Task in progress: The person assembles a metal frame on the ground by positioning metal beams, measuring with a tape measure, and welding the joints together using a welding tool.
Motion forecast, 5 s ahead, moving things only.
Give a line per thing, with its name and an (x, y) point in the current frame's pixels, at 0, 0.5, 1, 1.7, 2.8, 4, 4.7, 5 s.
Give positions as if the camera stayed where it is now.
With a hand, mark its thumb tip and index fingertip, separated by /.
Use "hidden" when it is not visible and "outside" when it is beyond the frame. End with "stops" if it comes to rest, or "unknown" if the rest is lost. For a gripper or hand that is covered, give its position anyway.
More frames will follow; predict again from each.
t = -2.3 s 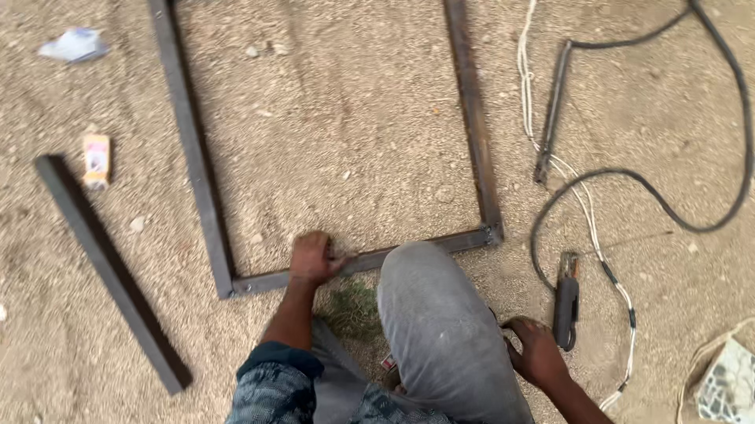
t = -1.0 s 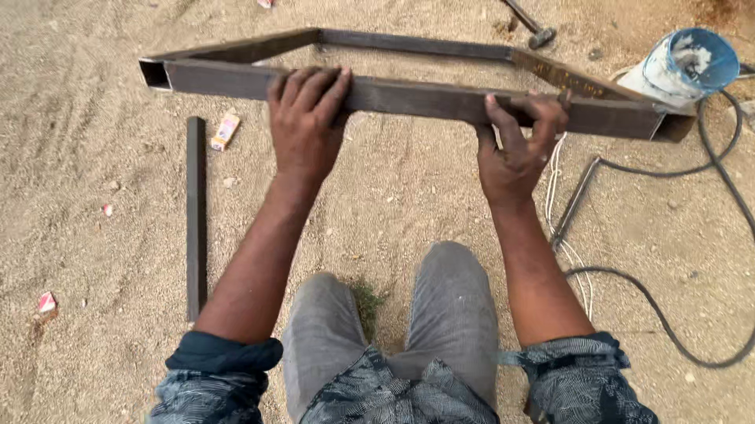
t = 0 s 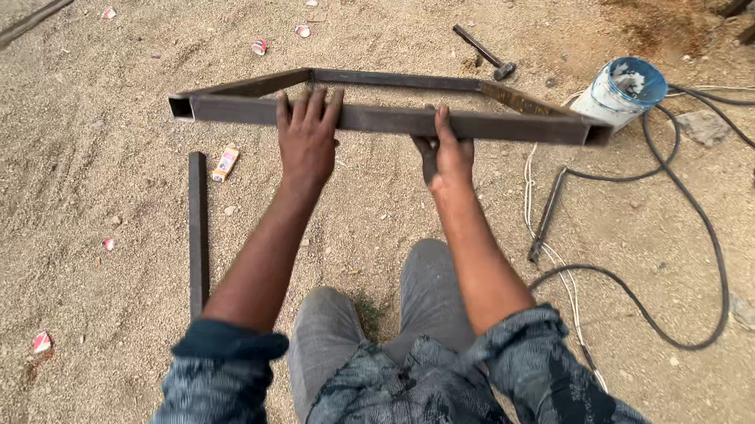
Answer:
rectangular metal frame: (389, 120) (372, 212) (355, 302) (355, 288) (345, 299) (367, 296) stops
square metal beam: (198, 238) (198, 238) (198, 238) (198, 238) (148, 250) (341, 168) (354, 179) (347, 174)

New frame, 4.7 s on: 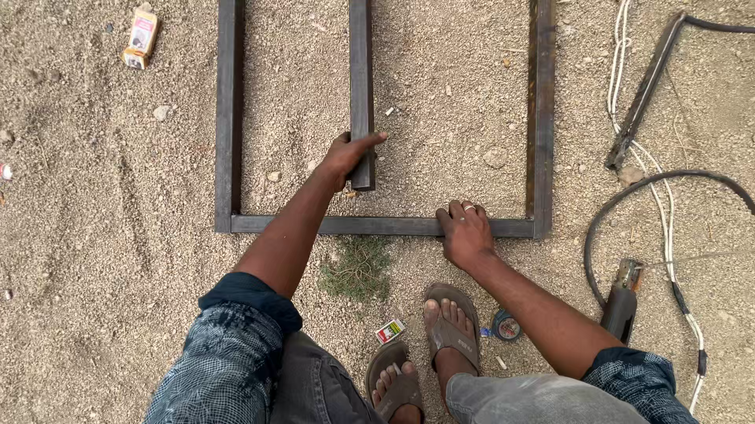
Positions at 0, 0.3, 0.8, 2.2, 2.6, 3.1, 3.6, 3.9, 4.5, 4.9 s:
square metal beam: (361, 68) (350, 63) (381, 84) hidden (457, 96) (457, 96) (363, 51) (361, 51) (363, 74) (377, 75)
tape measure: (507, 326) (507, 326) (507, 326) (502, 359) (485, 364) (539, 331) (617, 285) (682, 246) (489, 161) (497, 172)
left hand: (380, 140)/(359, 143) (333, 162)/(314, 143) (257, 141)/(263, 113) (288, 162)/(273, 123) (369, 180)/(357, 144) (380, 153)/(391, 103) (359, 112)/(365, 93) (360, 109)/(368, 85) (358, 121)/(369, 104) (355, 132)/(362, 109)
right hand: (453, 235)/(442, 213) (458, 233)/(445, 214) (450, 235)/(437, 218) (487, 365)/(497, 345) (469, 367)/(479, 347) (494, 380)/(499, 362) (566, 336)/(584, 329) (670, 255)/(690, 257) (483, 154)/(492, 149) (490, 158)/(496, 157)

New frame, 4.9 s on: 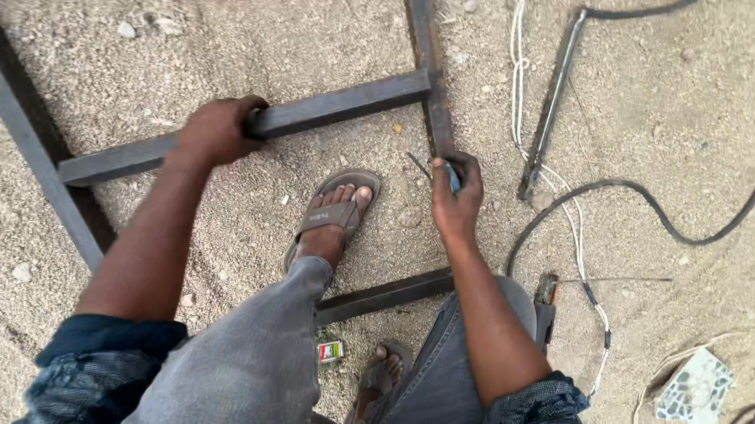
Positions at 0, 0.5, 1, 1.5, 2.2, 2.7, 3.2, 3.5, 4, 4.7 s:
square metal beam: (254, 125) (284, 126) (287, 126) (286, 138) (289, 127) (354, 115) (354, 115) (379, 119) (342, 116) (336, 119)
tape measure: (452, 177) (444, 175) (423, 183) (408, 197) (405, 198) (412, 194) (491, 254) (477, 252) (478, 269) (459, 252)
left hand: (267, 150)/(265, 109) (282, 157)/(261, 114) (276, 155)/(277, 116) (270, 162)/(291, 119) (276, 147)/(295, 111) (403, 178)/(388, 169) outside (387, 144)/(381, 78) (340, 128)/(345, 89) (339, 130)/(342, 90)
right hand: (440, 158)/(449, 150) (428, 163)/(439, 156) (407, 176)/(420, 166) (389, 196)/(411, 188) (383, 201)/(403, 193) (397, 195)/(420, 173) (467, 250)/(477, 236) (462, 246)/(474, 237) (462, 262)/(471, 252) (445, 246)/(455, 239)

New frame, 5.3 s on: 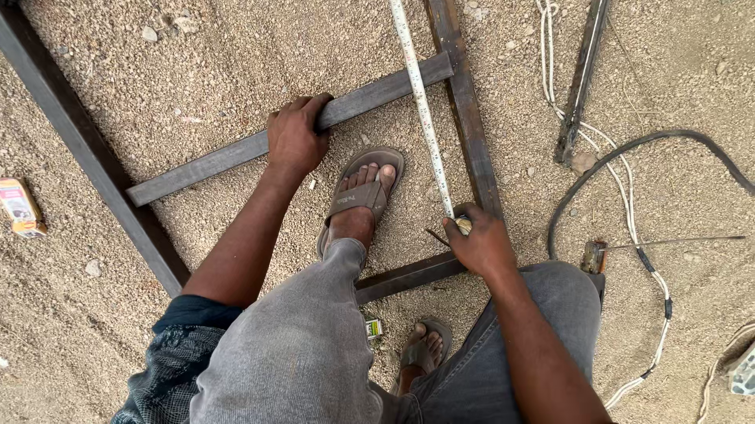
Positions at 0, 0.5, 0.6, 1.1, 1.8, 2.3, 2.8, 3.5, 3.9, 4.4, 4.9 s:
square metal beam: (295, 128) (291, 134) (290, 136) (316, 132) (308, 145) (307, 147) (306, 147) (312, 129) (287, 140) (275, 147) (273, 146)
tape measure: (462, 224) (461, 222) (460, 224) (635, 288) (491, 302) (491, 306) (489, 298) (540, 247) (605, 213) (460, 219) (459, 211)
left hand: (330, 132)/(328, 96) (329, 140)/(327, 104) (330, 141)/(327, 105) (325, 140)/(322, 102) (324, 136)/(316, 103) (311, 140)/(308, 112) (314, 140)/(311, 110) (319, 134)/(318, 104) (319, 142)/(316, 113) stops
right hand: (445, 222)/(455, 214) (442, 218)/(452, 209) (443, 221)/(453, 211) (614, 273)/(631, 269) (553, 359)/(565, 359) (561, 364)/(572, 365) (564, 361)/(575, 362) (587, 343)/(598, 343) (579, 216)/(597, 199) (440, 216)/(451, 207) (438, 206)/(448, 198)

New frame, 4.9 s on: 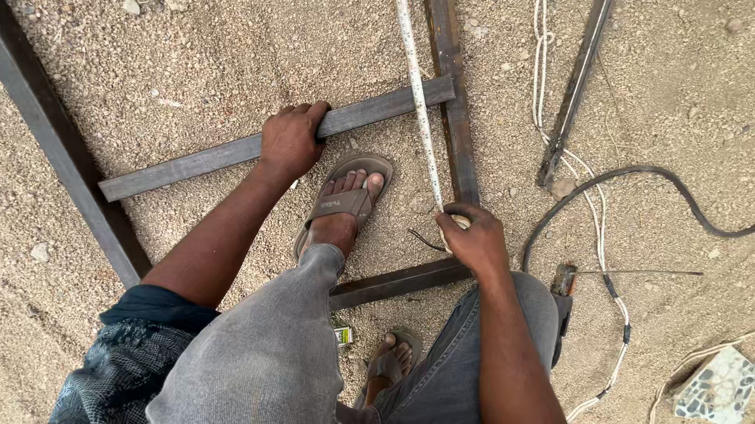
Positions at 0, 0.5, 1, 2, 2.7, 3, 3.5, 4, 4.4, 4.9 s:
square metal beam: (281, 138) (288, 137) (280, 124) (277, 134) (283, 154) (283, 154) (236, 107) (254, 100) (285, 127) (291, 123)
tape measure: (457, 224) (514, 214) (523, 188) (517, 174) (431, 214) (461, 223) (465, 178) (462, 161) (469, 187) (465, 190)
left hand: (323, 142)/(324, 112) (286, 164)/(279, 113) (251, 138)/(269, 111) (259, 148)/(273, 113) (429, 213)/(415, 202) (340, 4)/outside (397, 80)/outside (371, 96)/(369, 43) (367, 119)/(371, 83) (367, 115)/(373, 94)
right hand: (437, 216)/(447, 210) (493, 207)/(514, 192) (510, 176)/(530, 165) (499, 175)/(522, 162) (417, 226)/(442, 194) (440, 225)/(458, 200) (450, 175)/(470, 166) (446, 168)/(464, 156) (458, 184)/(472, 175) (452, 181)/(459, 177)

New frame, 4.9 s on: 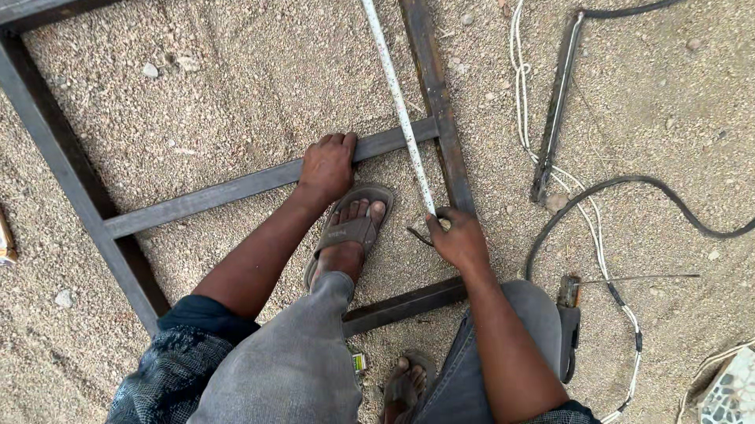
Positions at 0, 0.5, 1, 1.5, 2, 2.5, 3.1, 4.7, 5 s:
square metal beam: (276, 177) (274, 174) (277, 176) (279, 177) (286, 182) (289, 186) (273, 194) (260, 186) (260, 186)
tape measure: (442, 224) (441, 222) (443, 225) (444, 224) (506, 205) (495, 192) stops
metal grounding bar with cable: (557, 106) (557, 106) (557, 106) (557, 106) (557, 106) (557, 106) (535, 110) (459, 50) (459, 50)
hammer: hidden hidden hidden hidden hidden hidden hidden outside (480, 12)
left hand: (345, 164)/(350, 145) (341, 161)/(348, 139) (343, 160)/(351, 141) (352, 164)/(352, 143) (369, 172)/(356, 148) (364, 177)/(354, 148) (359, 180)/(355, 151) (309, 111)/(265, 65) (300, 93)/(253, 48)
right hand: (428, 217)/(435, 212) (427, 216)/(436, 212) (428, 219)/(437, 215) (429, 219)/(438, 216) (484, 198)/(520, 181) (506, 171)/(527, 165) (518, 139)/(544, 135) outside (503, 98)/(546, 58)

